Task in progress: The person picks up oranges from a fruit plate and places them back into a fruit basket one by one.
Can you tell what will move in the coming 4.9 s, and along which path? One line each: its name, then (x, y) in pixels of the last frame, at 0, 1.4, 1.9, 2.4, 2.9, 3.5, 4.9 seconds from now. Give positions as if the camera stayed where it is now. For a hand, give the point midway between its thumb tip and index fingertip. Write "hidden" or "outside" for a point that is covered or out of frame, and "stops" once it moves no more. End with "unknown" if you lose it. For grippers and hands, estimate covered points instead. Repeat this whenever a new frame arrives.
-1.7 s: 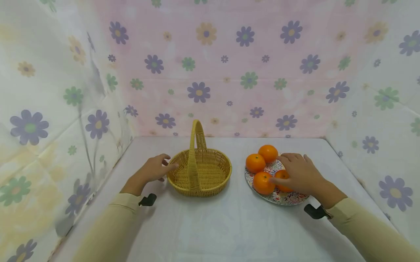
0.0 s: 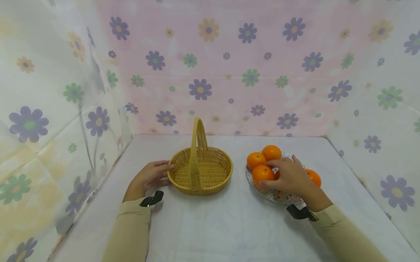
orange: (263, 175) (223, 162) (213, 163) (204, 164) (197, 167) (194, 169) (193, 172)
right hand: (258, 175) (218, 162) (206, 164) (198, 165) (193, 168) (191, 169) (234, 157)

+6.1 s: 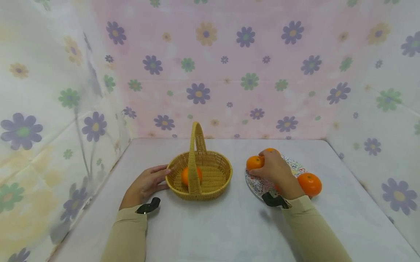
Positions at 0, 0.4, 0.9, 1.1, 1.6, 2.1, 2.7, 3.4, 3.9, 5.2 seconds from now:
orange: (256, 164) (256, 165) (255, 166) (254, 166) (253, 164) (249, 160) (242, 160) (234, 163) (229, 164) (218, 173)
right hand: (251, 164) (252, 165) (250, 169) (250, 168) (247, 164) (243, 159) (237, 159) (229, 162) (224, 163) (215, 171)

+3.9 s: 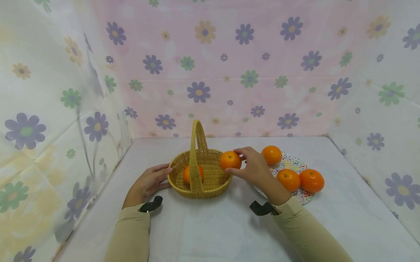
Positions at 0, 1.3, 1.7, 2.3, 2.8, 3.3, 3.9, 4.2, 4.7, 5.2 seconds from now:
orange: (230, 162) (220, 171) (218, 173) (215, 176) (214, 177) stops
right hand: (225, 161) (216, 169) (214, 171) (211, 174) (211, 175) (210, 175) (210, 176) (211, 177) (211, 177) (216, 171)

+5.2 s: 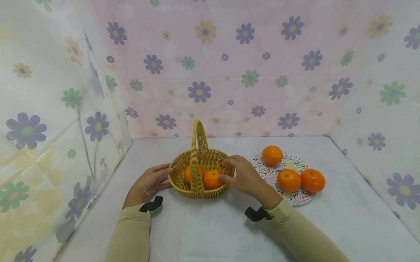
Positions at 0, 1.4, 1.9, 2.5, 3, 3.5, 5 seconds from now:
right hand: (216, 170) (246, 153) (254, 153) (259, 156) (262, 156) (264, 156) (263, 150)

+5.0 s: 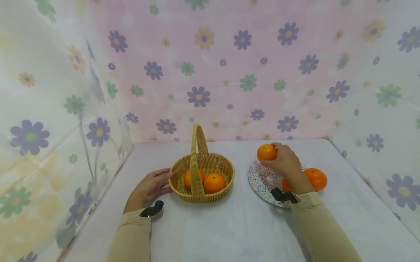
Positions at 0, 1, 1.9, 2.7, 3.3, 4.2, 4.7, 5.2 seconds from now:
orange: (267, 154) (258, 151) (243, 150) (233, 150) (227, 156) (222, 162) (221, 165) (220, 166)
right hand: (263, 153) (254, 151) (240, 151) (230, 150) (223, 156) (218, 161) (216, 164) (216, 166)

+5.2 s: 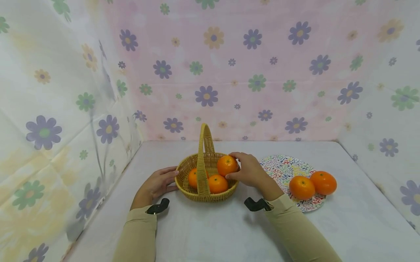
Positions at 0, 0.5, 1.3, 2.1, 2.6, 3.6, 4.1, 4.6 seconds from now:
right hand: (223, 166) (223, 167) (223, 171) (223, 172) (222, 172) (229, 168) (245, 170) (261, 172)

